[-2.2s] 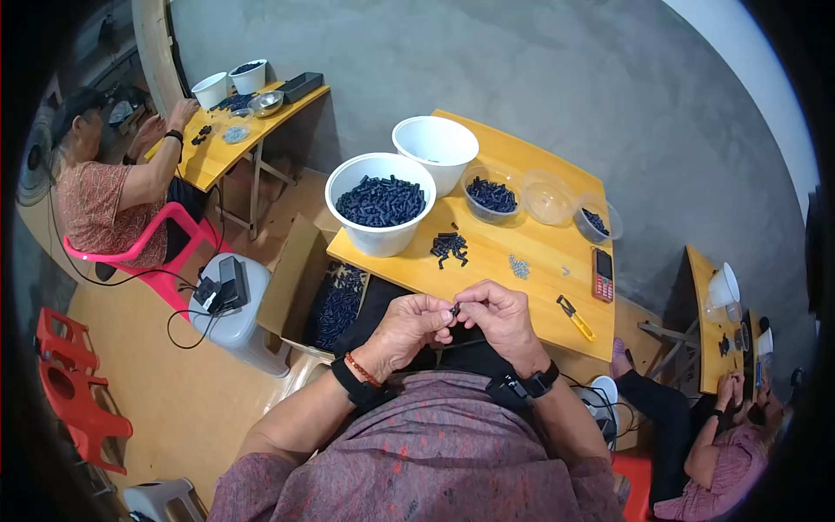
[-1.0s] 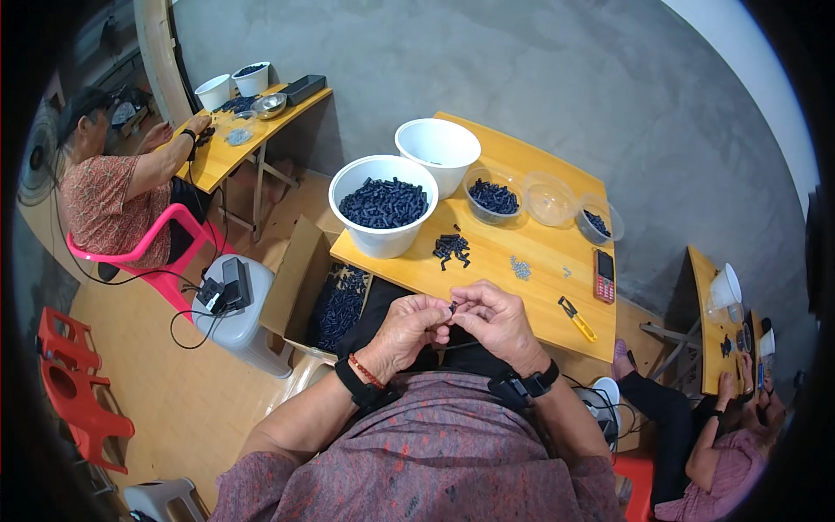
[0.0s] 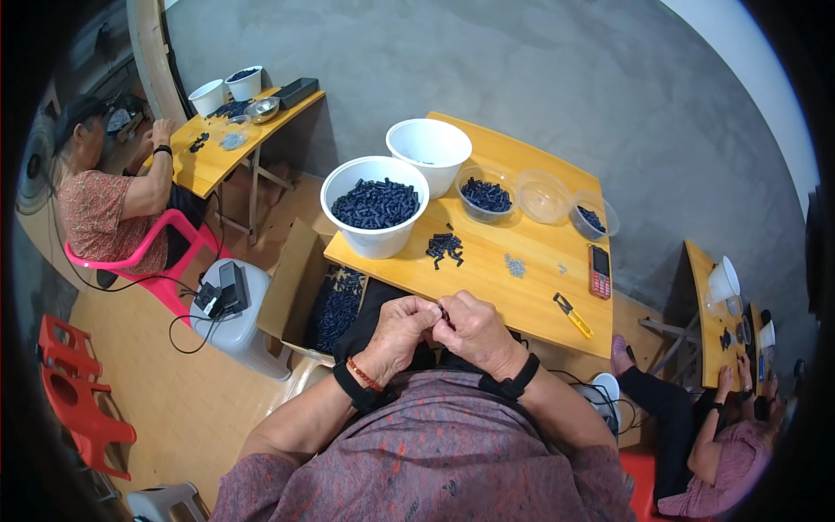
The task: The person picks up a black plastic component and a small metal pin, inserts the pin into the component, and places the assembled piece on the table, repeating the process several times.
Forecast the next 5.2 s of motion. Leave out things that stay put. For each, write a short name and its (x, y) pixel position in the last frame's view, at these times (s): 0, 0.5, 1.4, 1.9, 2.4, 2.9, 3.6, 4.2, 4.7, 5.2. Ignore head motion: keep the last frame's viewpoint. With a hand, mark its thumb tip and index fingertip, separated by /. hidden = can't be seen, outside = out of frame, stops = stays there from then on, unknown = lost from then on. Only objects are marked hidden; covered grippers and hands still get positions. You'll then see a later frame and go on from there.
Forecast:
small black plastic component: hidden hidden hidden hidden hidden (478, 279) (474, 263) (466, 245) (459, 229) hidden
left hand: (437, 309)/(439, 313) (438, 308)/(441, 313) (436, 308)/(435, 312) (328, 268)/(334, 273) (334, 271)/(336, 273) (386, 279)/(381, 275) (408, 289)/(407, 285) (407, 289)/(406, 285) (407, 287)/(407, 284) (435, 304)/(436, 303)
right hand: (443, 322)/(449, 317) (446, 318)/(444, 303) (438, 321)/(437, 309) (487, 273)/(483, 262) (477, 272)/(476, 271) (484, 278)/(481, 272) (481, 263)/(482, 257) (456, 232)/(453, 231) (467, 229)/(469, 228) (444, 310)/(440, 305)

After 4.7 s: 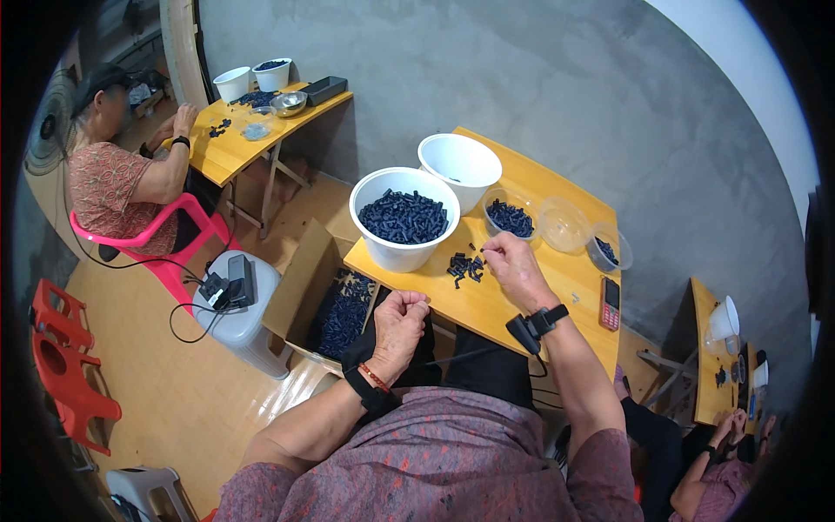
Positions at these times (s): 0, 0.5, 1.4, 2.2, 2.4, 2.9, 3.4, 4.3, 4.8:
small black plastic component: (481, 251) hidden hidden (454, 319) (457, 322) (463, 329) (465, 332) (459, 333) (448, 317)
small metal pin: hidden hidden hidden hidden (488, 318) (469, 324) hidden hidden hidden
left hand: (425, 304)/(425, 300) (451, 323)/(452, 322) (438, 312)/(437, 315) (448, 321)/(451, 315) (455, 325)/(455, 319) (460, 332)/(458, 326) (462, 337)/(461, 335) (457, 336)/(457, 334) (445, 319)/(442, 318)
right hand: (489, 252)/(491, 250) (460, 330)/(457, 324) (536, 306)/(533, 303) (517, 307)/(518, 303) (492, 320)/(490, 316) (474, 326)/(470, 316) (477, 337)/(471, 330) (470, 336)/(465, 334) (485, 280)/(485, 276)

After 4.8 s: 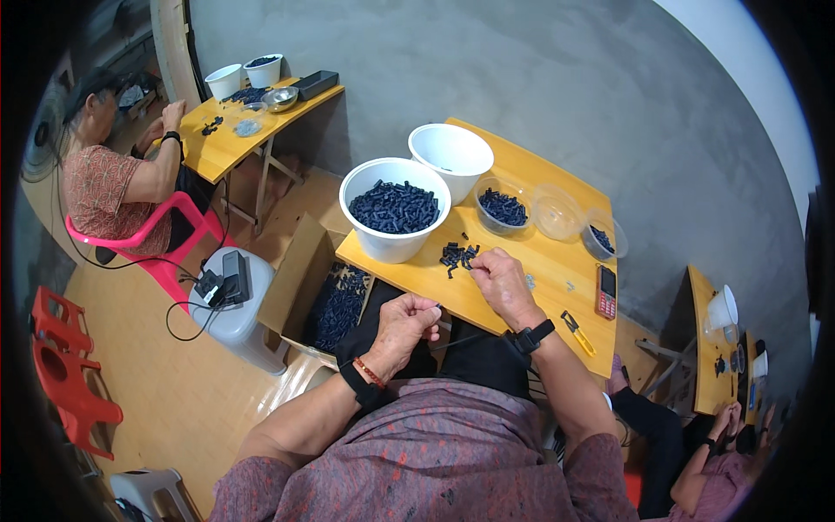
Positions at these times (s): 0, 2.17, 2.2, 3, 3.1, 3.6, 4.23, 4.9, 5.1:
left hand: (439, 310)/(435, 308) (447, 313)/(446, 311) (447, 313)/(446, 311) (449, 318)/(446, 316) (449, 319)/(447, 317) (442, 318)/(445, 318) (441, 317)/(441, 319) (334, 273)/(343, 281) (336, 271)/(342, 276)
right hand: (478, 269)/(478, 265) (460, 303)/(456, 298) (460, 303)/(456, 298) (455, 315)/(449, 313) (461, 317)/(455, 313) (448, 325)/(451, 311) (444, 332)/(447, 320) (566, 317)/(571, 308) (563, 318)/(567, 312)

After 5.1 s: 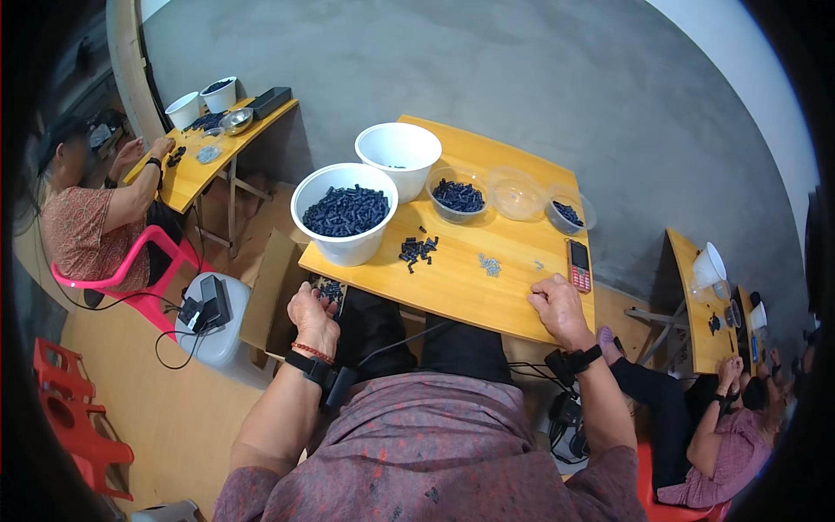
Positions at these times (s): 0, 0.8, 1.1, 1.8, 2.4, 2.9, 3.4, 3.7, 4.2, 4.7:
small black plastic component: hidden hidden hidden (416, 314) (416, 312) (422, 313) (423, 314) (419, 311) (419, 311) (400, 299)
left hand: (303, 281)/(310, 285) (411, 314)/(411, 317) (411, 312)/(405, 313) (409, 313)/(411, 310) (412, 315)/(413, 311) (416, 313)/(418, 309) (418, 313)/(419, 311) (417, 312)/(416, 311) (415, 312)/(412, 311) (399, 299)/(395, 299)
right hand: (534, 298)/(537, 291) (419, 322)/(418, 313) (491, 277)/(488, 271) (488, 282)/(485, 279) (481, 282)/(479, 275) (430, 304)/(427, 297) (428, 308)/(425, 304) (425, 309)/(423, 306) (426, 310)/(422, 307) (425, 290)/(421, 285)

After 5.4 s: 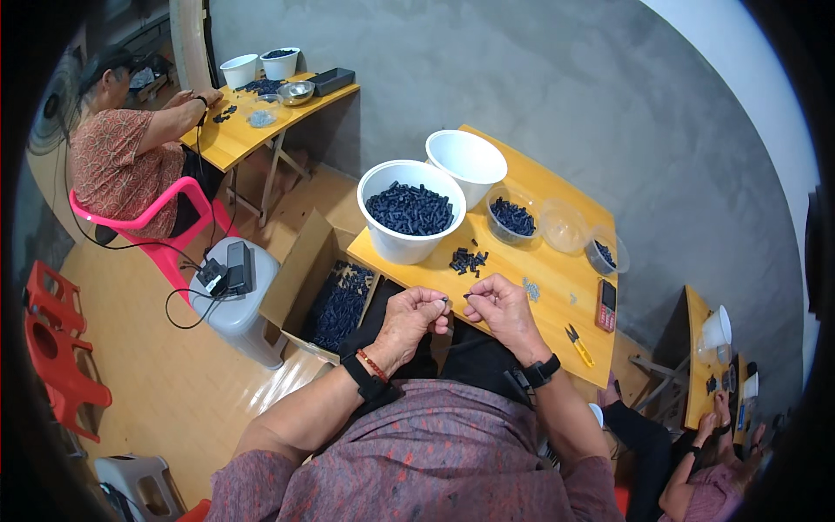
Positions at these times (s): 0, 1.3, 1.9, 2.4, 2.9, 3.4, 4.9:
small black plastic component: (445, 300) (455, 317) (459, 318) hidden hidden hidden hidden
left hand: (440, 301)/(441, 299) (453, 317)/(455, 317) (450, 312)/(454, 319) (448, 313)/(449, 322) (452, 311)/(452, 320) (354, 267)/(351, 273) (461, 317)/(460, 312)
right hand: (472, 297)/(474, 298) (462, 317)/(457, 317) (453, 327)/(453, 312) (450, 329)/(456, 321) (455, 325)/(456, 312) (536, 308)/(534, 302) (469, 316)/(470, 308)

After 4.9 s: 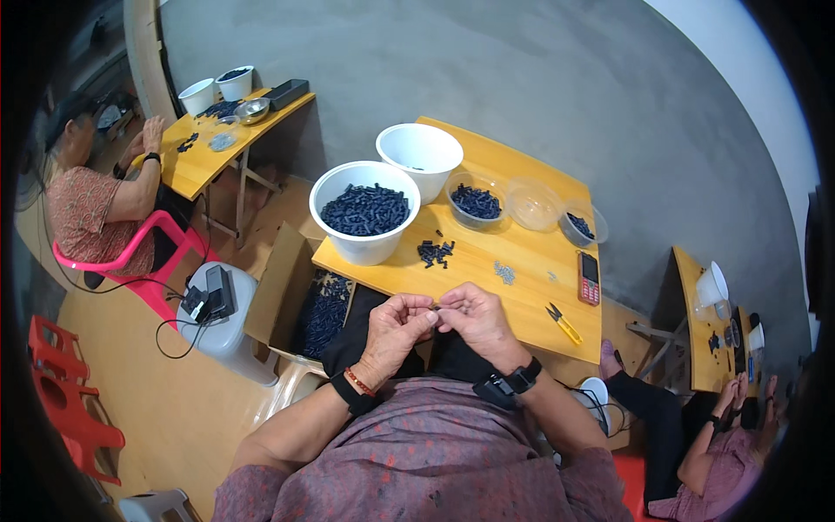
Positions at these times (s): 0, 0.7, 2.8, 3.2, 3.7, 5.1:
left hand: (432, 312)/(431, 306) (407, 299)/(403, 305) stops
right hand: (441, 310)/(442, 301) (517, 285)/(515, 279) (503, 292)/(502, 289) stops

